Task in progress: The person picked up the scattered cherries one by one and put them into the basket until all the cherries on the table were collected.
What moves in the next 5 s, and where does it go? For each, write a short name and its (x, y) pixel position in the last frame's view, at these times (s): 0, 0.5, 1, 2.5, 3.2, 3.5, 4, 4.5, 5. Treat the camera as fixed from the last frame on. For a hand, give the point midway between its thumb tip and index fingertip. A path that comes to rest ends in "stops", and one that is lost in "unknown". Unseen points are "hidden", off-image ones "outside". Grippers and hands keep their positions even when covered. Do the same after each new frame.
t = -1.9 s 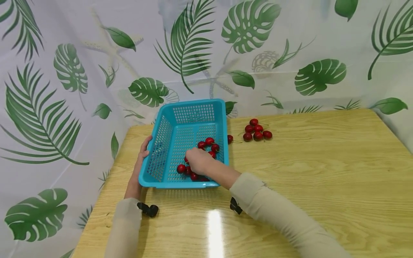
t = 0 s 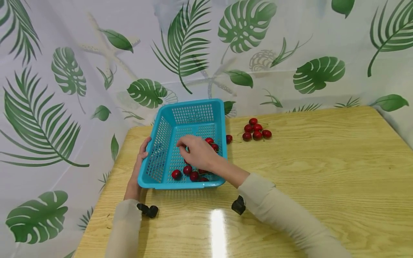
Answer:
red cherry: (229, 139) (229, 139) (229, 139) (233, 132) (233, 118) (226, 116) (202, 120) (185, 134) (187, 147)
right hand: (188, 146) (221, 113) (249, 117) (244, 139) (242, 128) (234, 124) (216, 125) (205, 139) (202, 150)

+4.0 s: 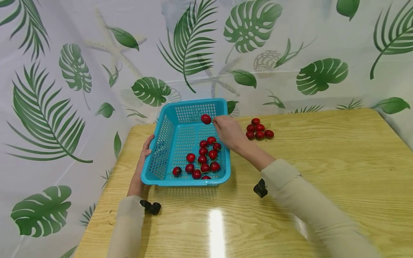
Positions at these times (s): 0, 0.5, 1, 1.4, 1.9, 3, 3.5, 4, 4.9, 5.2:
red cherry: (206, 119) (189, 132) (190, 145) (192, 154) stops
right hand: (219, 124) (208, 138) (205, 149) (205, 150) (204, 148) (208, 125) (263, 118) (280, 126) (272, 126) (271, 126)

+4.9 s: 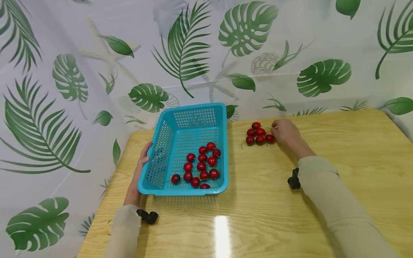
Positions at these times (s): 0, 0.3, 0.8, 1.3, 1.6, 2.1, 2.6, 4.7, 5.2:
red cherry: (256, 125) (256, 125) (259, 124) (259, 117) (248, 113) (220, 116) (192, 134) (180, 171) (180, 170)
right hand: (273, 129) (272, 129) (275, 131) (275, 124) (268, 120) (242, 122) (211, 139) (195, 161) (195, 160)

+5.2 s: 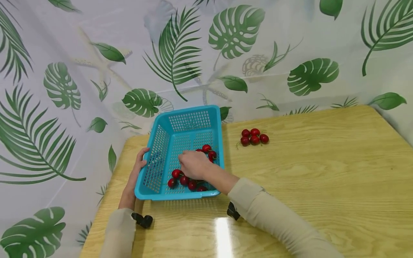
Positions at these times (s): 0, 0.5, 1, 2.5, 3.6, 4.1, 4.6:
red cherry: (264, 138) (264, 138) (264, 138) (264, 138) (243, 112) (206, 119) (190, 143)
right hand: (190, 163) (196, 139) (261, 126) (270, 137) (248, 125) (218, 134) (202, 151)

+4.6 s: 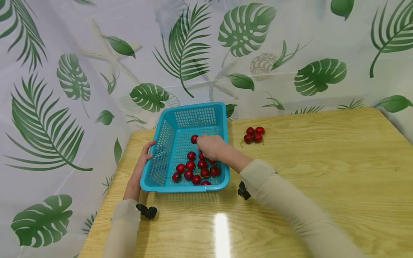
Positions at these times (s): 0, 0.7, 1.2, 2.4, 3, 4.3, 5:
red cherry: (195, 139) (194, 146) (193, 152) stops
red cherry: (260, 130) (260, 130) (260, 130) (260, 130) (261, 128) (254, 116) (247, 129)
right hand: (206, 148) (208, 151) (200, 139) (269, 141) (269, 141) (265, 131) (261, 138)

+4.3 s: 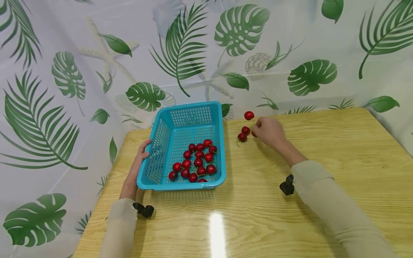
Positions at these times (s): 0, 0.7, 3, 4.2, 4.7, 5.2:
red cherry: (249, 115) (243, 127) (178, 125) (182, 159) stops
red cherry: (254, 133) (249, 141) (189, 141) (192, 145) stops
right hand: (260, 130) (256, 137) (196, 134) (200, 158) (200, 161) (197, 154)

